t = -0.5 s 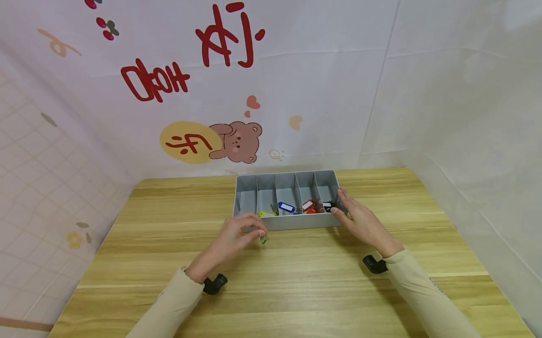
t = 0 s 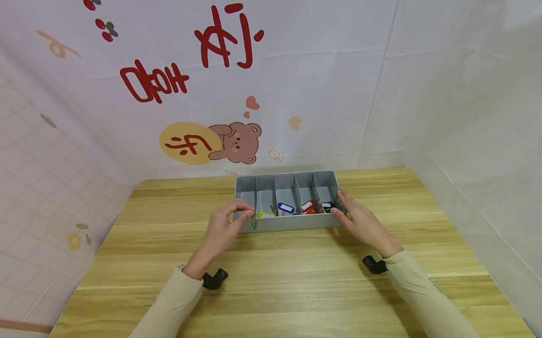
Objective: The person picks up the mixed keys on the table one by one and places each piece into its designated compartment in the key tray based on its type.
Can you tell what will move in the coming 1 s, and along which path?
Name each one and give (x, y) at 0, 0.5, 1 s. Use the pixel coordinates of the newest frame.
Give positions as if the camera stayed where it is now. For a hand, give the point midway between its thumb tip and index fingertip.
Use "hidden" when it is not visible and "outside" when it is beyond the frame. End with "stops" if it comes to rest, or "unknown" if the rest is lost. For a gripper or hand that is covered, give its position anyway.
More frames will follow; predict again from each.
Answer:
key with green tag: (253, 222) (246, 209) (245, 209)
left hand: (254, 213) (248, 200) (248, 200)

